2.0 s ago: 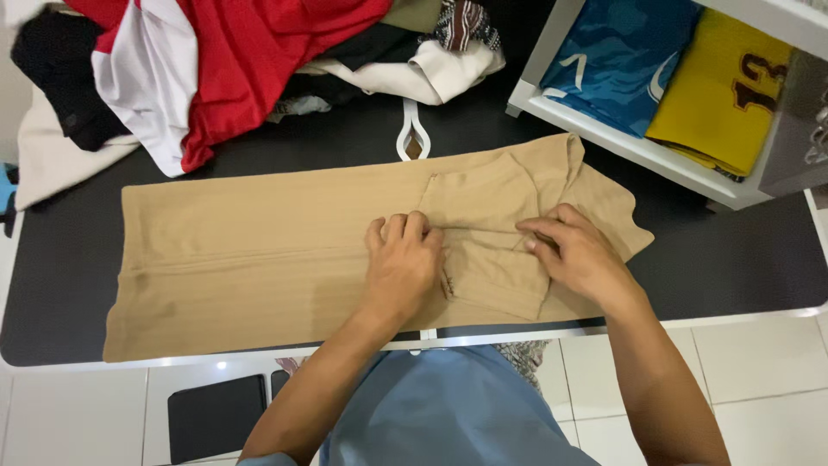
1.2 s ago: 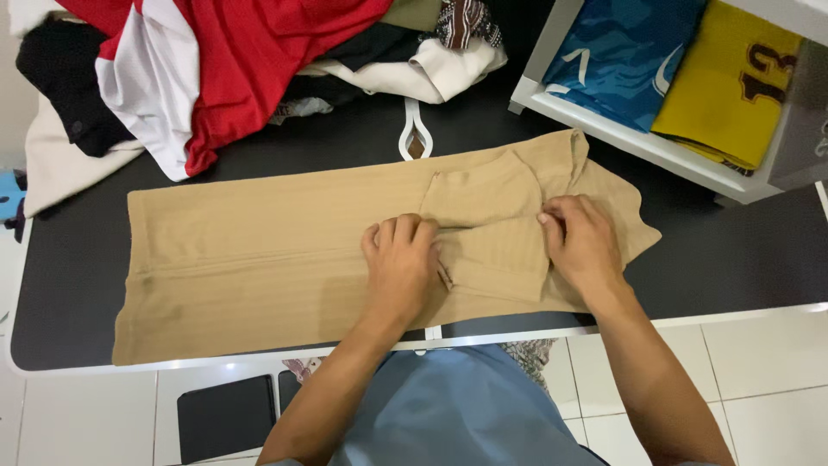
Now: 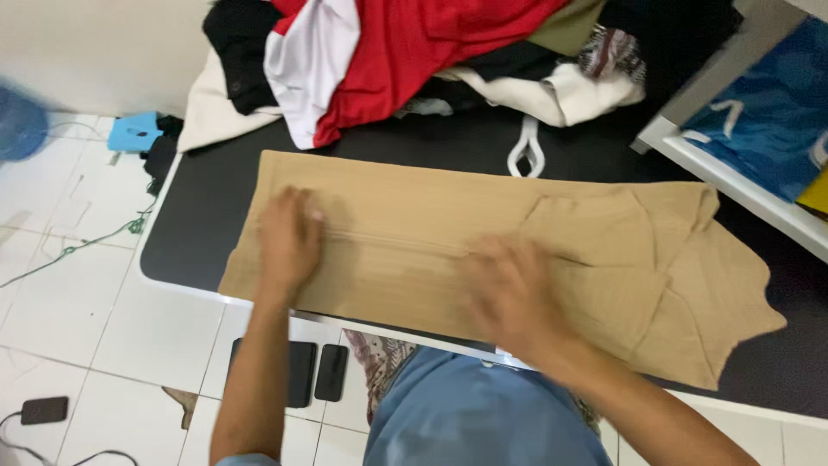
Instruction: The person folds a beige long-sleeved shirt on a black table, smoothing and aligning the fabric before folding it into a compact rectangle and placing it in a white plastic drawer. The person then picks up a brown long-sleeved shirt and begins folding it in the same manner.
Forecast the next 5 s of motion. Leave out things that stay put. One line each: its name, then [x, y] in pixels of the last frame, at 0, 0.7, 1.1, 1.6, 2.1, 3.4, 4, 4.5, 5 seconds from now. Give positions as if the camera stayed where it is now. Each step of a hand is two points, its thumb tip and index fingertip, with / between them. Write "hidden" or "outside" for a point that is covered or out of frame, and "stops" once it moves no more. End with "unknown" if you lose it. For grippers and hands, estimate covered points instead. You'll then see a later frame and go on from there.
beige ribbed shirt: [492, 259] [489, 256] [491, 251] [513, 254] [543, 263] [563, 269] [564, 262] [568, 269] [565, 269]
left hand: [318, 213]/[305, 188] [277, 172]/[262, 163] [272, 160]/[263, 164] [318, 132]/[324, 123] [475, 169]/[467, 159] [441, 170]/[438, 162] [436, 191]/[441, 165] [543, 361]/[549, 352] [553, 364]/[562, 358]
right hand: [473, 300]/[467, 264] [264, 363]/[252, 331] [252, 325]/[241, 303] [351, 299]/[341, 276] [453, 327]/[443, 295] [540, 353]/[550, 294] [551, 307]/[554, 271] [558, 185]/[565, 184] [561, 176]/[566, 169]

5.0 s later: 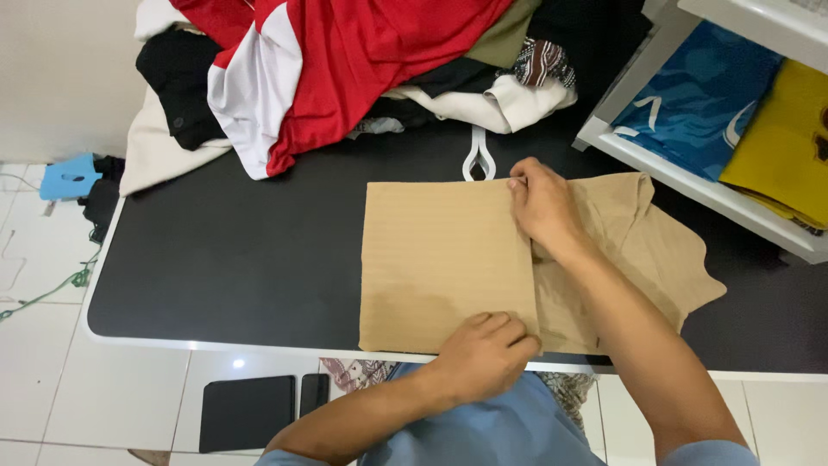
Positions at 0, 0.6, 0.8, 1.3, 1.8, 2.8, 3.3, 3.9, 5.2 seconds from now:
beige ribbed shirt: [528, 267] [531, 268] [531, 268] [530, 265] [438, 257] [475, 261] [479, 256] [471, 250] [463, 252]
left hand: [527, 358]/[534, 352] [411, 281]/[393, 230] [369, 222]/[362, 194] [373, 184]/[364, 184] [276, 172]/[274, 162] [439, 179]/[435, 181] [446, 188]/[445, 178] [390, 233]/[385, 210] [400, 356]/[400, 336]
right hand: [513, 180]/[517, 174] [446, 278]/[466, 219] [404, 326]/[404, 287] [358, 360]/[360, 341] [298, 376]/[297, 365] [470, 348]/[472, 345] [487, 344]/[488, 340] [447, 387]/[445, 338] [523, 375]/[535, 348]

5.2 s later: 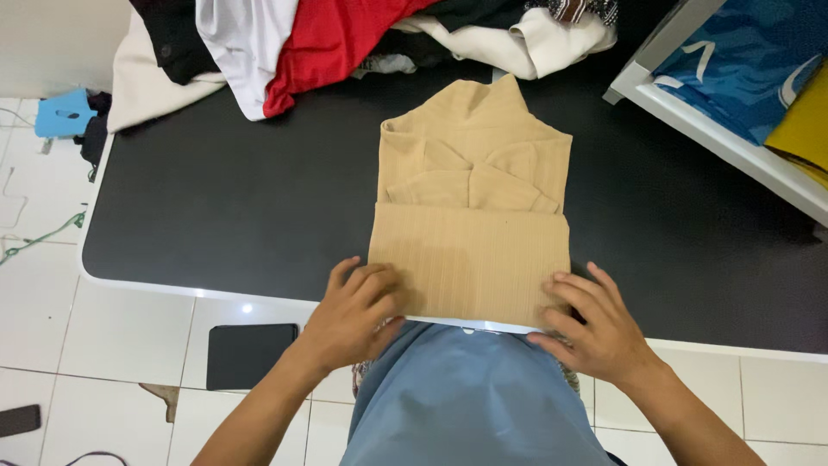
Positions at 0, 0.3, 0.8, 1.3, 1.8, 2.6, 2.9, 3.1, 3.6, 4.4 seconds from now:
beige ribbed shirt: [472, 214] [470, 212] [474, 239] [484, 224] [477, 207] [478, 210] [480, 211] [474, 215] stops
left hand: [401, 321]/[401, 300] [376, 304]/[389, 287] [366, 315]/[375, 302] [364, 185]/[355, 167] [384, 151]/[372, 128] [374, 221]/[371, 228] [434, 223]/[423, 180] [484, 229]/[472, 175] [459, 218]/[451, 170] [394, 206]/[379, 209]
right hand: [529, 343]/[544, 317] [549, 327]/[550, 307] [596, 323]/[588, 316] [606, 192]/[617, 177] [576, 154]/[591, 130] [576, 230]/[579, 251] [541, 206]/[553, 180] [486, 217]/[485, 171] [508, 212]/[513, 161] [538, 218]/[548, 197]

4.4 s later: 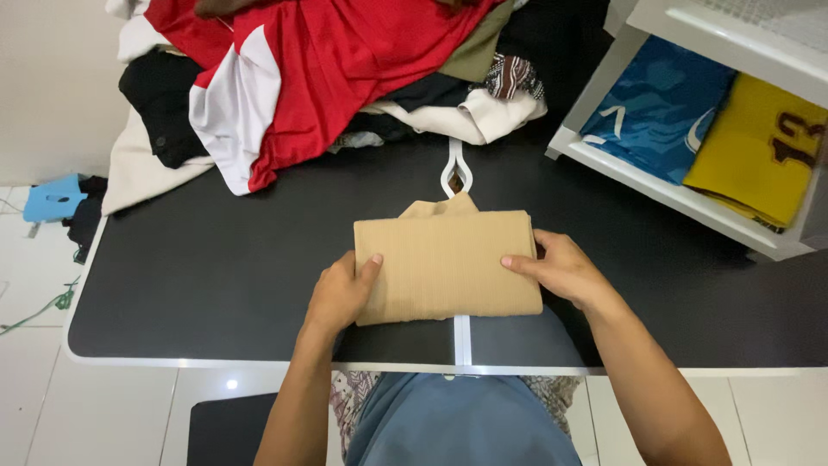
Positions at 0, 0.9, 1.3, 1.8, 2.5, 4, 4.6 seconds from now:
beige ribbed shirt: [448, 265] [464, 273] [463, 277] [460, 279] [451, 283] [457, 297] [457, 284]
left hand: [376, 259]/[364, 263] [447, 263]/[440, 216] [461, 268]/[462, 230] [453, 273]/[457, 234] [446, 273]/[449, 232] [444, 288]/[449, 244] [436, 247]/[428, 228]
right hand: [504, 263]/[513, 245] [504, 238]/[516, 198] [471, 220]/[471, 196] [450, 228]/[442, 210] [472, 259]/[452, 238] [475, 279]/[462, 255] [464, 247]/[460, 231]

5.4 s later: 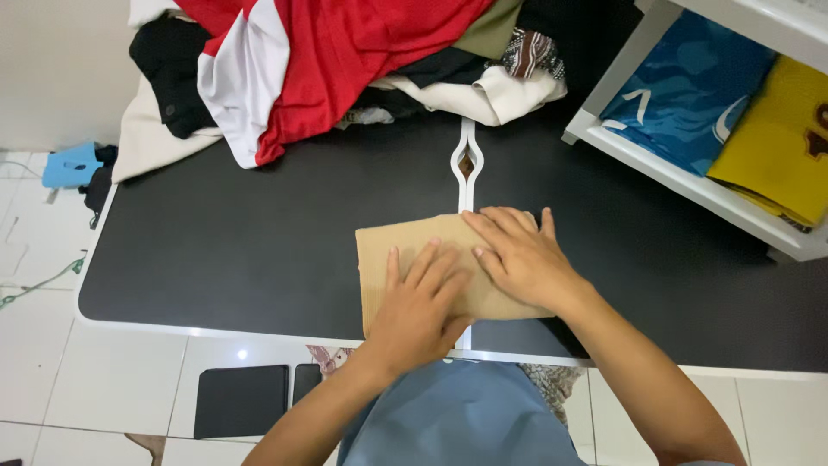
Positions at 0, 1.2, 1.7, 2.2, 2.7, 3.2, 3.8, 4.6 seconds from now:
beige ribbed shirt: [455, 269] [439, 260] [442, 268] [451, 272] [441, 276] [422, 276] [401, 280] [478, 257]
left hand: [469, 321]/[468, 271] outside/[551, 465] [385, 285]/[375, 238] [411, 305]/[408, 282] [402, 312]/[401, 282] [365, 337]/[377, 314] [368, 347]/[362, 317] [452, 326]/[417, 284]
right hand: [479, 254]/[469, 216] [489, 271]/[497, 274] [506, 266]/[503, 238] [504, 259]/[479, 252] [493, 260]/[467, 261] [473, 308]/[460, 289] [460, 315]/[424, 324] [521, 229]/[532, 209]

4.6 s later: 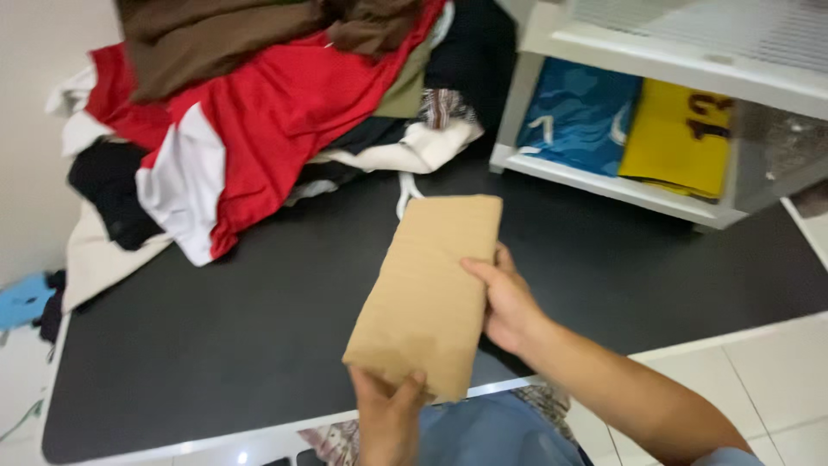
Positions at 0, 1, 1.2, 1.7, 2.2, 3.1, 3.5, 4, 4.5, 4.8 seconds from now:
beige ribbed shirt: [430, 295] [683, 156] [684, 161] [690, 162] [686, 166] [695, 161] [674, 165] [671, 158] [676, 141] [676, 141]
left hand: [420, 366]/[381, 331] [680, 189]/[630, 157] [679, 197]/[641, 168] [669, 174]/[648, 167] [658, 185]/[634, 158] [625, 210]/[640, 196] [600, 262]/[635, 233] [488, 269]/[501, 238] [383, 292]/[388, 251] [371, 250]/[361, 211]
right hand: [464, 261]/[473, 240] [755, 56]/[761, 49] [747, 60]/[765, 47] [723, 73]/[756, 46] [680, 132]/[704, 88] [679, 200]/[700, 144] [646, 109]/[666, 88] [665, 102]/[695, 79] [626, 170]/[650, 150] [504, 183]/[502, 165]

